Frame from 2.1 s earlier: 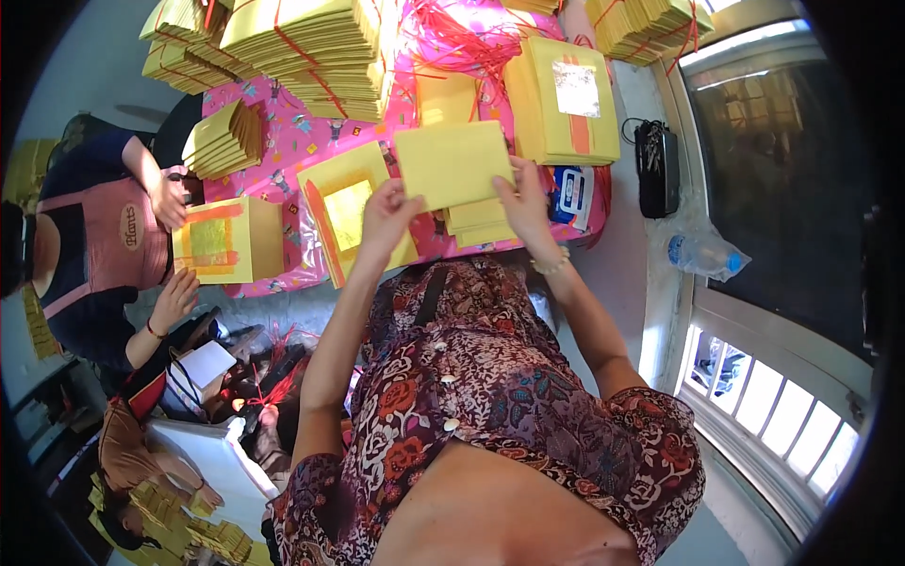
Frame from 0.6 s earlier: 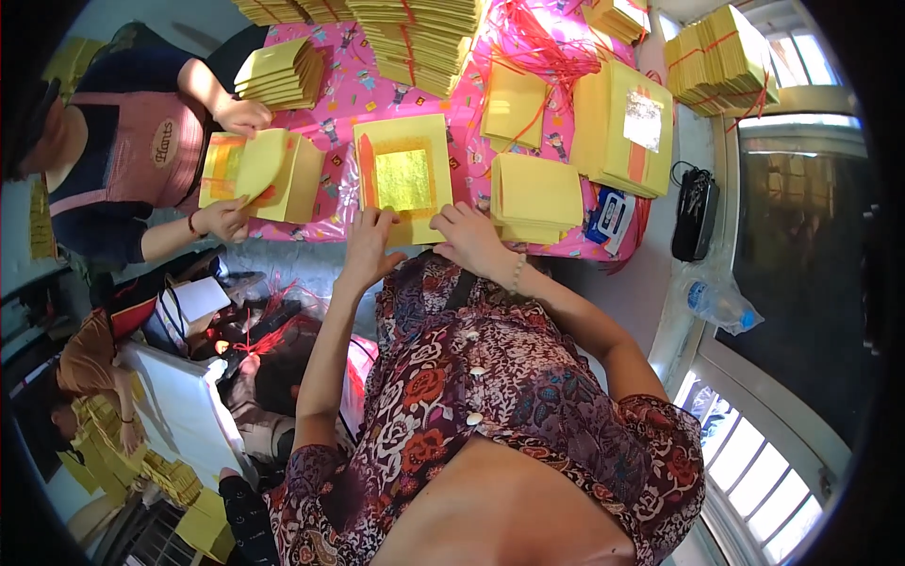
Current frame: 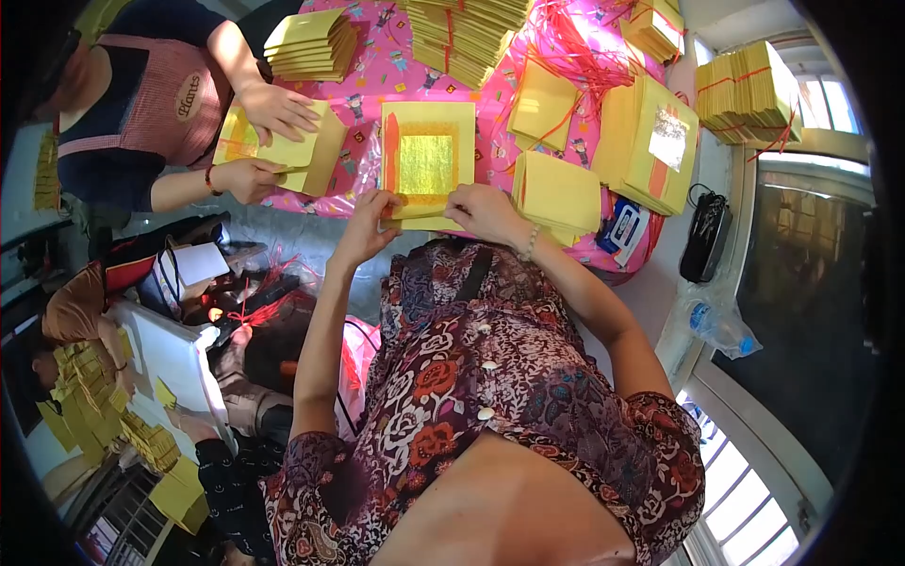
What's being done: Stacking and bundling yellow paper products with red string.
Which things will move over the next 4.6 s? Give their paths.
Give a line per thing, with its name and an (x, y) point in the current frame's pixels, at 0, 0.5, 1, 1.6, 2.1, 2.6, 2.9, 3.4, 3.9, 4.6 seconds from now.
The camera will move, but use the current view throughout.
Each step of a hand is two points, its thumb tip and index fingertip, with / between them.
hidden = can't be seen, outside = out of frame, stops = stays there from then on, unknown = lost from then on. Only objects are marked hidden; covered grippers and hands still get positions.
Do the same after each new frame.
yellow joss paper with gold foil: (427, 161) (428, 161) (428, 162) (428, 162) (427, 160) (424, 162) (426, 160) (426, 153) (427, 135) (424, 141)
left hand: (397, 235)/(398, 204) (399, 211)/(396, 205) (400, 222)/(400, 204) (392, 231)/(399, 203) (393, 211)/(395, 207) (390, 218)/(395, 208) (390, 230)/(399, 199) (386, 204)/(389, 194) (441, 193)/(442, 153) (452, 191)/(448, 147)
right hand: (449, 215)/(455, 212) (449, 214)/(450, 206) (451, 236)/(443, 214) (448, 232)/(443, 212) (450, 229)/(443, 212) (448, 225)/(444, 213) (446, 208)/(451, 201) (443, 200)/(446, 189) (444, 122)/(446, 115) (433, 117)/(431, 106)

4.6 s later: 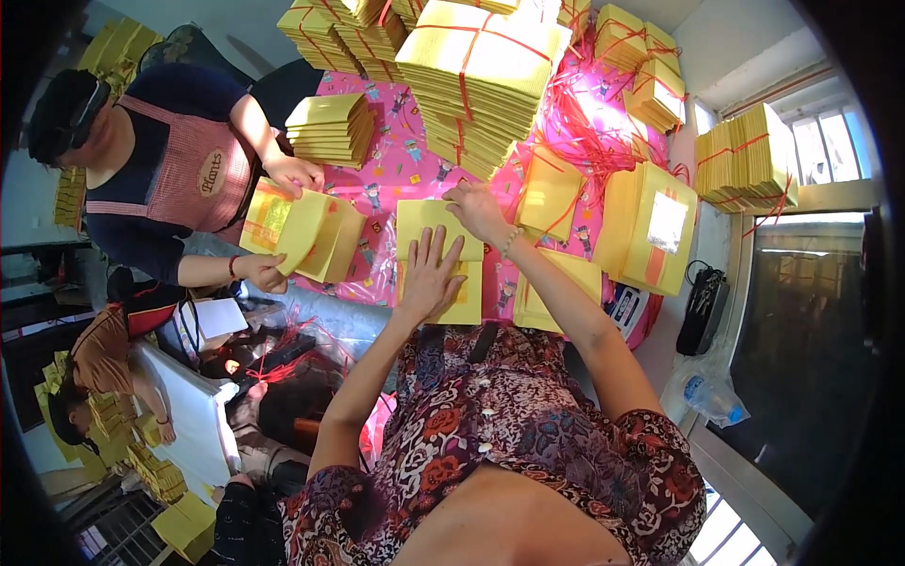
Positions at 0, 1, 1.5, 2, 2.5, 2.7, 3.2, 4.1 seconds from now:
yellow joss paper with gold foil: (440, 229) (441, 231) (443, 229) (440, 225) (439, 221) (439, 224) (448, 208) (549, 278)
left hand: (464, 276)/(460, 237) (463, 277)/(461, 239) (445, 286)/(443, 247) (433, 285)/(436, 250) (430, 279)/(433, 246) (420, 258)/(424, 240) (412, 221)/(411, 206) (519, 286)/(517, 274)
right hand: (448, 208)/(447, 197) (463, 249)/(468, 243) (466, 259)/(472, 252) (455, 260)/(468, 248) (448, 257)/(463, 237) (453, 256)/(455, 243) (472, 241)/(479, 223) (578, 296)/(592, 280)

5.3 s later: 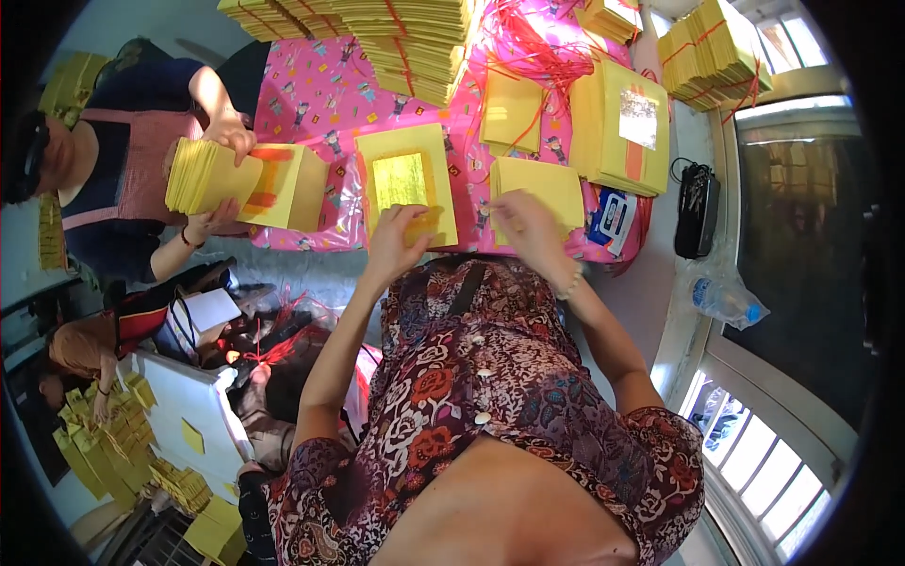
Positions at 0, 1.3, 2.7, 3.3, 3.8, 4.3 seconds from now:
yellow joss paper with gold foil: (404, 184) (396, 189) (388, 182) (381, 148) (382, 147) (389, 154)
left hand: (430, 235)/(424, 209) (394, 259)/(392, 230) (388, 236)/(386, 225) (428, 206)/(417, 168) (431, 208)/(416, 168) (433, 212)/(419, 172)
right hand: (496, 220)/(499, 206) (437, 232)/(446, 227) (432, 234)/(437, 217) (421, 146)/(421, 135) (411, 149)/(406, 132) (408, 153)/(407, 140)

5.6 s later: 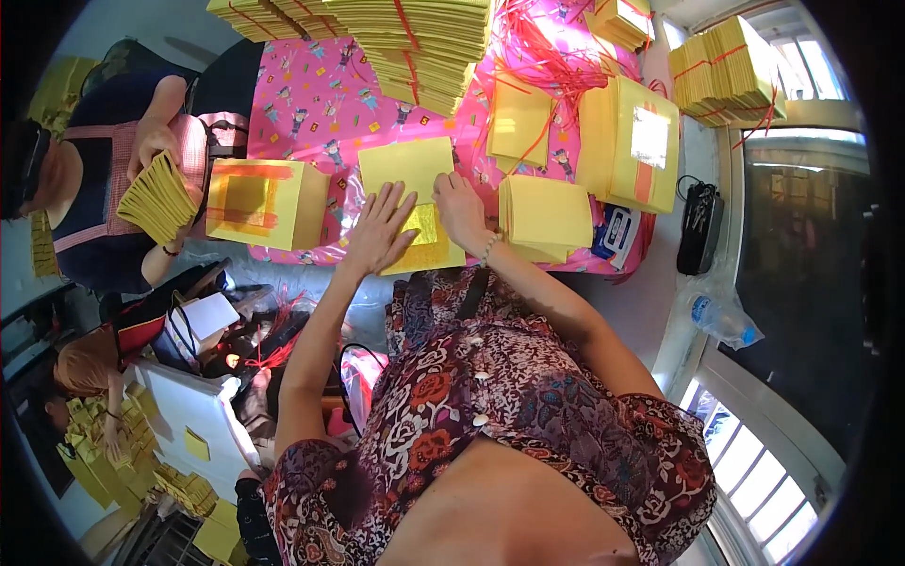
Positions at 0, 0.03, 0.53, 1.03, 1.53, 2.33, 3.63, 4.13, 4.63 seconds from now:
yellow joss paper with gold foil: (406, 171) (406, 171) (412, 175) (411, 167) (547, 187) (551, 212) (450, 194) (429, 191) (439, 178)
small pile of folded yellow papers: (544, 219) (544, 219) (544, 219) (544, 219) (544, 219) (544, 219) (440, 195) (428, 194) (442, 193)
left hand: (414, 232)/(413, 194) (414, 231)/(413, 194) (408, 225)/(409, 191) (363, 177)/(353, 168) (487, 191)/(487, 174) (505, 223)/(497, 208) (409, 213)/(396, 198) (406, 213)/(381, 199) (412, 214)/(405, 201)
right hand: (431, 199)/(439, 189) (430, 200)/(438, 190) (422, 199)/(433, 185) (427, 189)/(423, 181) (552, 195)/(569, 173) (557, 225)/(576, 205) (470, 197)/(484, 175) (463, 195)/(480, 175) (475, 104)/(457, 126)

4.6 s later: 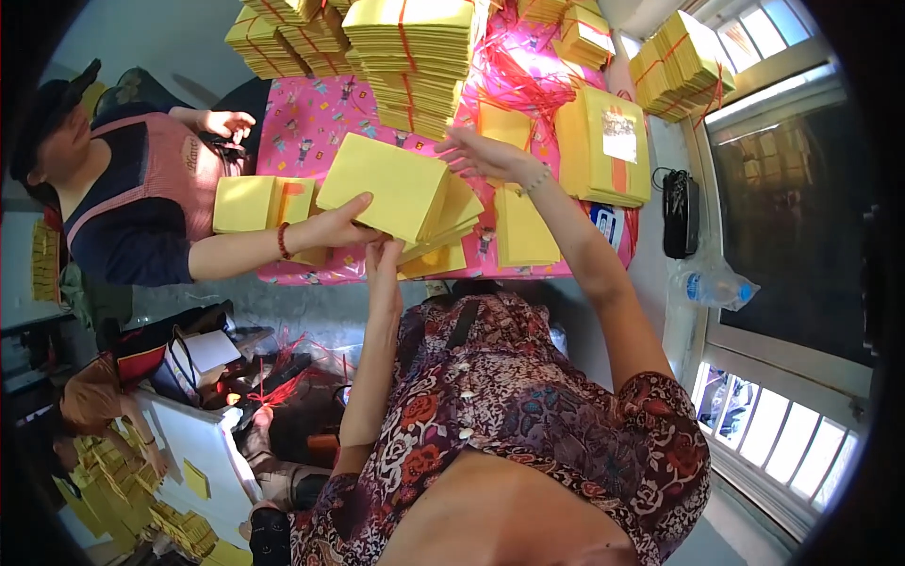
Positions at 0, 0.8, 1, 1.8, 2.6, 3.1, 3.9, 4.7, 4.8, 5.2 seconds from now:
thick stack of folded yellow papers: (383, 188) (370, 198) (426, 167) (530, 224) (496, 245) (482, 254) (464, 264) (472, 249) (474, 245) (474, 240)
left hand: (395, 243)/(388, 232) (423, 286)/(414, 268) (447, 266)/(445, 247) (458, 240)/(460, 212) (487, 252)/(471, 236) (479, 269)/(467, 249) (457, 268)/(460, 268) (463, 254)/(452, 240) (464, 248)/(453, 235) (466, 240)/(470, 238)
right hand: (444, 130)/(431, 154) (404, 179)/(403, 190) (478, 164)/(458, 165) (564, 244)/(544, 239) (521, 264)/(536, 245) (509, 266)/(497, 256) (479, 272)/(490, 243) (495, 250)/(484, 240) (500, 246)/(491, 234) (499, 243)/(487, 235)

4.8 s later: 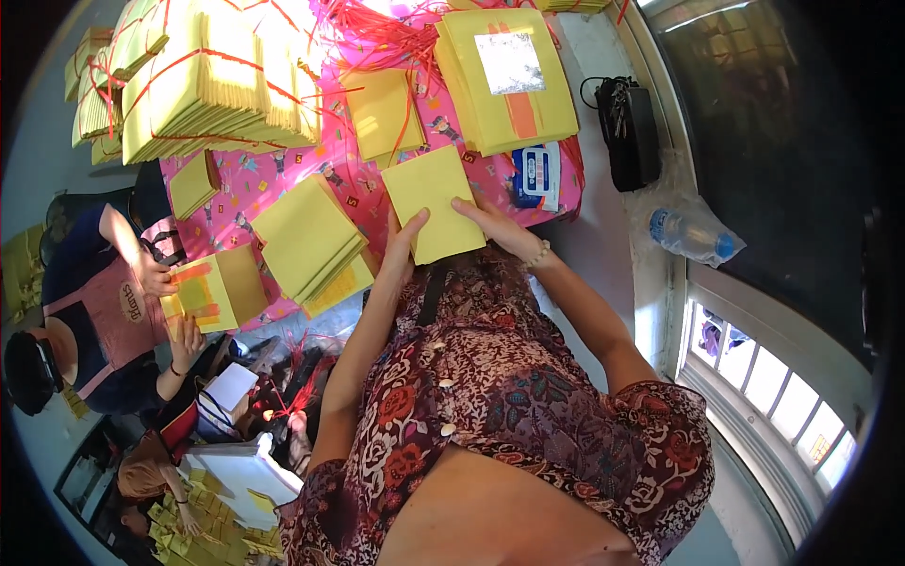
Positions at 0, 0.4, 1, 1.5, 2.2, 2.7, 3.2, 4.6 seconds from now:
left hand: (422, 210)/(411, 198) (424, 201)/(430, 195) (417, 152)/(388, 118) (436, 144)/(442, 160) (428, 148)/(432, 169) (432, 155)/(435, 174) (431, 149)/(435, 170) (394, 167)/(402, 154)
right hand: (457, 200)/(447, 187) (457, 194)/(445, 187) (510, 207)/(478, 220) (489, 205)/(440, 193) (485, 221)/(437, 204) (487, 221)/(435, 209) (489, 216)/(437, 211) (381, 136)/(386, 126)

